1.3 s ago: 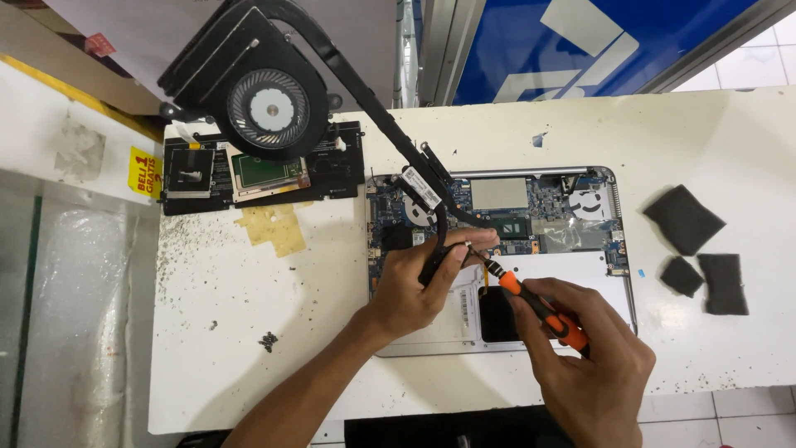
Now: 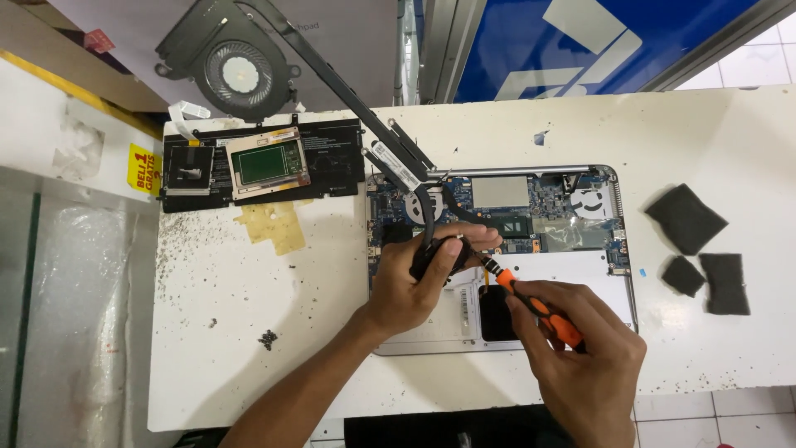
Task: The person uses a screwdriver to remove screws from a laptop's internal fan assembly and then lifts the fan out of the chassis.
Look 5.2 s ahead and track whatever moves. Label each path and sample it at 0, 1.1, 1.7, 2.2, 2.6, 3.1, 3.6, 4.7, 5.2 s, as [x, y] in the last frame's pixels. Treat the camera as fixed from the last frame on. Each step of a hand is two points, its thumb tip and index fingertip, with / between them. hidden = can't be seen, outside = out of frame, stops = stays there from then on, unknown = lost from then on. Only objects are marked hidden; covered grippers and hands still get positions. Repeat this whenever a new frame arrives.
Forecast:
orange and black screwdriver: [527, 296] [524, 294] [524, 293] [524, 292] [529, 294] [515, 318] [373, 306] [376, 282] [378, 282]
black heat pipe assembly with large fan: [348, 102] [354, 105] [350, 105] [347, 108] [350, 110] [364, 109] [396, 101] [381, 86] [388, 91]
left hand: [456, 246]/[486, 229] [457, 248]/[486, 231] [458, 248]/[484, 231] [456, 248]/[482, 231] [456, 250]/[484, 232] [457, 245]/[486, 228] [467, 259]/[496, 242] [457, 232]/[483, 225] [458, 235]/[481, 226]
right hand: [513, 299]/[519, 288] [517, 300]/[518, 290] [528, 294]/[540, 275] [519, 302]/[535, 286] [523, 301]/[541, 288] [535, 320]/[502, 313] [358, 319]/[356, 284] [315, 272]/[311, 272] [322, 275]/[296, 244]

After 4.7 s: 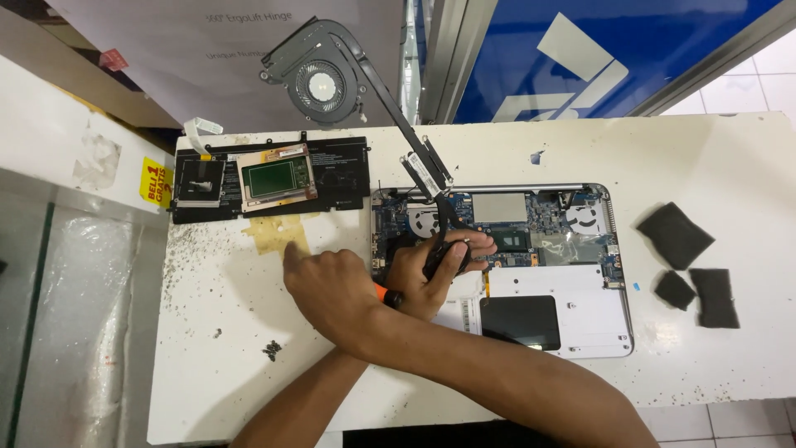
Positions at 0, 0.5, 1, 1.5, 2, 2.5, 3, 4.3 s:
orange and black screwdriver: [381, 294] [382, 293] [450, 291] [572, 286] [523, 275] [509, 273] [518, 287] [518, 310]
black heat pipe assembly with large fan: [392, 109] [398, 114] [401, 111] [399, 113] [365, 108] [364, 121] [330, 163] [306, 190]
small laptop cooling fan: [445, 255] [445, 256] [447, 254] [447, 257] [436, 252] [441, 259] [456, 280] [451, 270]
left hand: [460, 243]/[485, 238] [461, 247]/[482, 239] [461, 247]/[482, 237] [465, 251]/[485, 247] [454, 240]/[473, 244] [466, 242]/[483, 242] [401, 217]/[447, 217] [382, 221]/[414, 229]
right hand: [321, 283]/[318, 283] [328, 286]/[304, 256] [294, 264]/[282, 236] [564, 173]/[522, 191] [481, 253]/[475, 249] [465, 263]/[458, 259] [470, 277]/[459, 268] [474, 281]/[452, 264]

